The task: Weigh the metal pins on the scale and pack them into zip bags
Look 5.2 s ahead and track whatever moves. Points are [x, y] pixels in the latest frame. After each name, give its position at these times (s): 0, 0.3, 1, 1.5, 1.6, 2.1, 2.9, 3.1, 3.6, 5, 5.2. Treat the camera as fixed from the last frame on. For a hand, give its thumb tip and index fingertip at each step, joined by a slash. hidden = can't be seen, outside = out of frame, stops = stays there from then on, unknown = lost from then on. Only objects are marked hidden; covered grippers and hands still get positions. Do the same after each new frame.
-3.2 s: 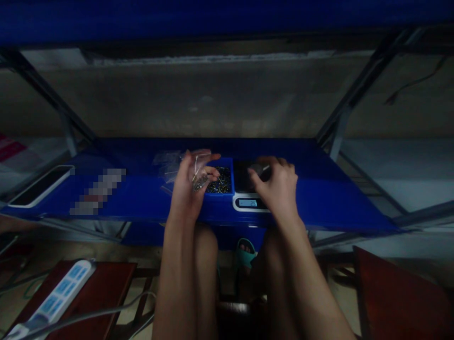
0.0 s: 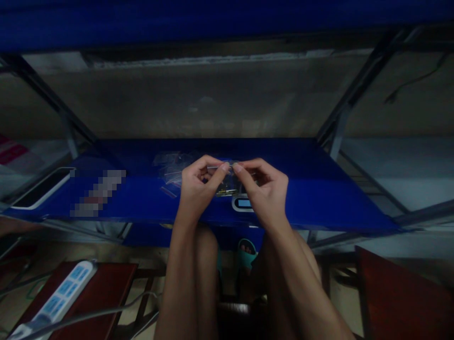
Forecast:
clear zip bag with metal pins: [227, 180] [224, 174] [229, 177] [228, 179] [226, 177] [189, 164] [298, 159] [299, 171] hidden [288, 180] [288, 180]
small bunch of metal pins: hidden hidden hidden hidden hidden hidden hidden hidden hidden [218, 168] [252, 147]
left hand: [230, 164]/[226, 169] [222, 158]/[223, 161] [227, 166]/[225, 168] [230, 164]/[224, 166] [229, 161]/[223, 164] [171, 149]/[179, 153] [185, 153]/[190, 156] [186, 154]/[190, 158] [190, 158]/[195, 159] [202, 160]/[207, 163] [204, 159]/[210, 164]
right hand: [235, 166]/[235, 170] [237, 164]/[233, 167] [239, 163]/[240, 166] [237, 164]/[239, 168] [239, 162]/[241, 167] [276, 150]/[264, 161] [310, 160]/[307, 163] [304, 173]/[305, 175] [257, 157]/[250, 154] [222, 164]/[220, 160] [252, 151]/[250, 148]

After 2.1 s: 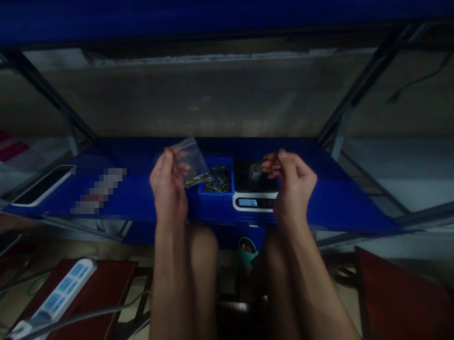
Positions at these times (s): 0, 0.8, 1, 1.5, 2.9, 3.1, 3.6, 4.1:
clear zip bag with metal pins: [191, 162] [300, 159] [301, 170] hidden [290, 180] stops
small bunch of metal pins: hidden hidden hidden hidden [220, 167] [254, 147] [259, 162] [256, 164]
left hand: [173, 147]/[181, 151] [187, 152]/[192, 155] [188, 153]/[192, 157] [192, 157]/[196, 158] [204, 159]/[209, 162] stops
right hand: [279, 149]/[267, 160] [312, 160]/[309, 163] [306, 173]/[307, 175] [260, 156]/[252, 153] [223, 163]/[222, 159] [254, 150]/[252, 147] [265, 164]/[260, 159] [258, 166]/[256, 161]

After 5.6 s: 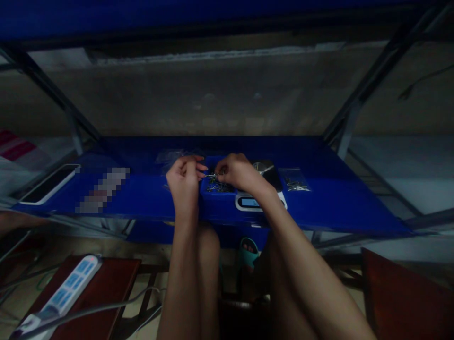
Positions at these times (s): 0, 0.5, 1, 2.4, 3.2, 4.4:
bunch of metal pins: [215, 176] [218, 169] [223, 162] [212, 158] [218, 159] hidden
left hand: [195, 158]/[202, 159] [219, 166]/[218, 154] [220, 170]/[224, 161] [212, 160]/[208, 162] [217, 161]/[212, 163] [224, 161]/[219, 165]
right hand: [221, 177]/[215, 175] [221, 168]/[217, 164] [224, 160]/[224, 157] [222, 164]/[218, 159] [222, 159]/[222, 156] [212, 151]/[220, 136]

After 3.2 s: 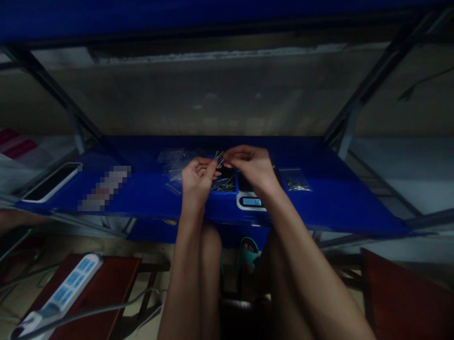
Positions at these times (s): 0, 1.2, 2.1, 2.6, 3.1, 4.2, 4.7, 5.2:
bunch of metal pins: [220, 159] hidden [224, 162] [232, 163] [270, 164] [259, 165] [261, 166] [263, 168]
left hand: [219, 160]/[214, 162] [226, 160]/[221, 164] [228, 161]/[220, 165] [235, 161]/[229, 165] [221, 158]/[218, 160] [218, 158]/[219, 162] [206, 155]/[210, 158] [202, 156]/[205, 157]
right hand: [224, 158]/[225, 155] [214, 150]/[223, 136] [219, 152]/[218, 153] [225, 153]/[230, 156] [268, 153]/[268, 156] [262, 159]/[260, 160] [256, 151]/[253, 153] [218, 177]/[212, 173]

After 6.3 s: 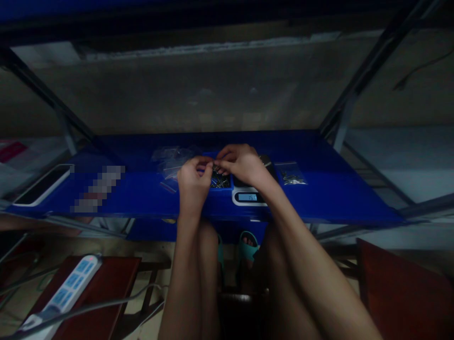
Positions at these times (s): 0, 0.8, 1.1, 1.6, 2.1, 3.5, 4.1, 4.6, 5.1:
clear zip bag: hidden [181, 168] [181, 168] [181, 168] [196, 149] [219, 167] stops
pinch of metal pins: [215, 165] [256, 153] [249, 161] hidden hidden hidden hidden hidden hidden
left hand: [212, 163]/[214, 162] [183, 177]/[176, 169] [184, 178]/[173, 172] [173, 168]/[175, 167] [174, 142]/[199, 134] [241, 176]/[231, 146] [238, 171]/[221, 145] [239, 173]/[224, 147] [235, 172]/[223, 148]
right hand: [214, 162]/[217, 162] [258, 148]/[265, 157] [249, 155]/[260, 162] [265, 136]/[263, 153] [227, 126]/[214, 147] [221, 152]/[237, 165] [222, 146]/[232, 163] [222, 158]/[227, 164] [223, 159]/[230, 164]

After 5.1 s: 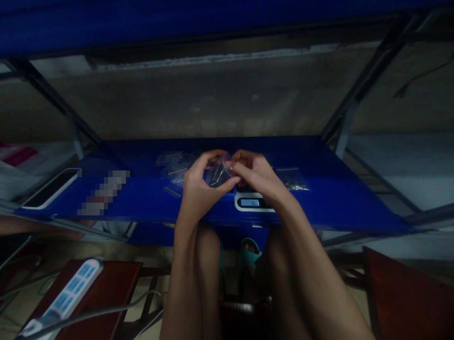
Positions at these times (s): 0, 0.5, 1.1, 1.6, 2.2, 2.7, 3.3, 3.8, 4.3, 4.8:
clear zip bag: [219, 171] [223, 171] [224, 170] [217, 167] [221, 171] [221, 172] [217, 173] [220, 166] [195, 170] [222, 170]
small clear plastic cup: [255, 172] [255, 172] [255, 172] [255, 172] [252, 163] [242, 166] [240, 163] [253, 153] [258, 171] hidden
left hand: [237, 178]/[225, 155] [238, 179]/[229, 157] [241, 178]/[231, 155] [233, 170]/[221, 152] [236, 177]/[226, 159] [239, 176]/[231, 159] [241, 175]/[233, 162] [226, 161]/[224, 156] [187, 149]/[205, 153] [220, 155]/[235, 154]
right hand: [226, 165]/[232, 169] [233, 162]/[240, 165] [234, 165]/[232, 155] [268, 159]/[275, 154] [245, 169]/[253, 159] [242, 173]/[237, 156] [236, 167]/[235, 141] [260, 149]/[264, 125] [257, 169]/[260, 169] [236, 163]/[236, 165]

